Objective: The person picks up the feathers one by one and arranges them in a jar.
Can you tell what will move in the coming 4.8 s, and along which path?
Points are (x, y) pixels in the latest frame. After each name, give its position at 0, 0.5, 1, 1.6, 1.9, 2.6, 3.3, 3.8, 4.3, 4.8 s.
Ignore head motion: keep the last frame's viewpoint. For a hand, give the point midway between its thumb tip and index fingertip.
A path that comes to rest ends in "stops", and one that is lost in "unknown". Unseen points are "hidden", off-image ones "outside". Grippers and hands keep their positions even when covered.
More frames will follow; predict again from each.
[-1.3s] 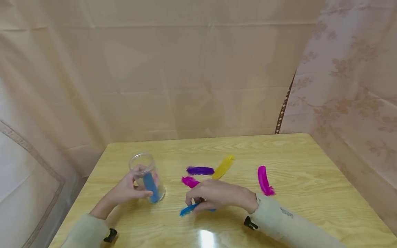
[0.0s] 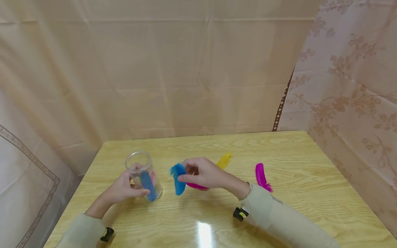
blue feather: (179, 178) (174, 172) (167, 162) (157, 158) (152, 153) (138, 149) (137, 152) (137, 154) (147, 183) (147, 183)
right hand: (181, 179) (178, 173) (169, 163) (159, 158) (154, 155) (140, 150) (139, 153) (138, 157) (136, 155) (138, 152)

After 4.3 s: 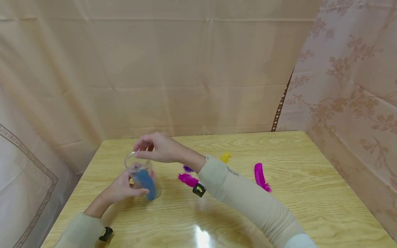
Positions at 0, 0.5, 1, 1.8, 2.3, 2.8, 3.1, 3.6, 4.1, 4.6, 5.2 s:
right hand: (136, 155) (139, 152) (150, 148) (176, 171) (181, 177) (181, 178) (184, 179) stops

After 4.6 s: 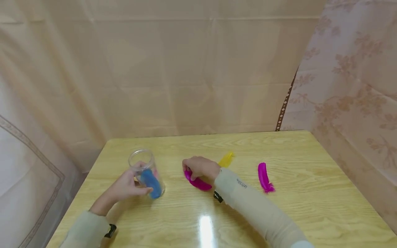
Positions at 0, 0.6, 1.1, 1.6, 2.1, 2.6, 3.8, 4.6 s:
magenta feather: (197, 183) (197, 182) (197, 182) (196, 183) (193, 183) (189, 181) (174, 172) (171, 166)
right hand: (189, 176) (189, 176) (189, 176) (188, 176) (185, 174) (181, 172) (164, 162) (161, 155)

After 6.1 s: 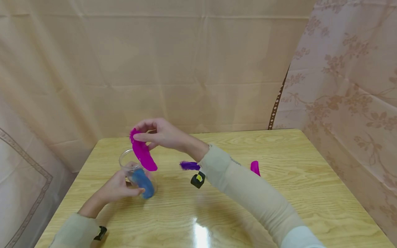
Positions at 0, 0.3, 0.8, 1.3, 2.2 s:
magenta feather: (142, 152) (136, 150) (127, 145) (127, 152) (129, 157)
right hand: (134, 138) (129, 135) (123, 130) (123, 139) (123, 143)

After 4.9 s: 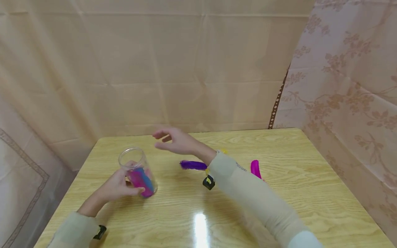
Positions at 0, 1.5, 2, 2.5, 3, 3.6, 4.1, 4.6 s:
purple feather: (194, 165) (191, 164) (191, 165) (191, 166) (191, 166) (188, 164) (181, 156) (180, 152)
right hand: (155, 141) (190, 164) (191, 167) (190, 167) (191, 168) (188, 166) (182, 160) (181, 157)

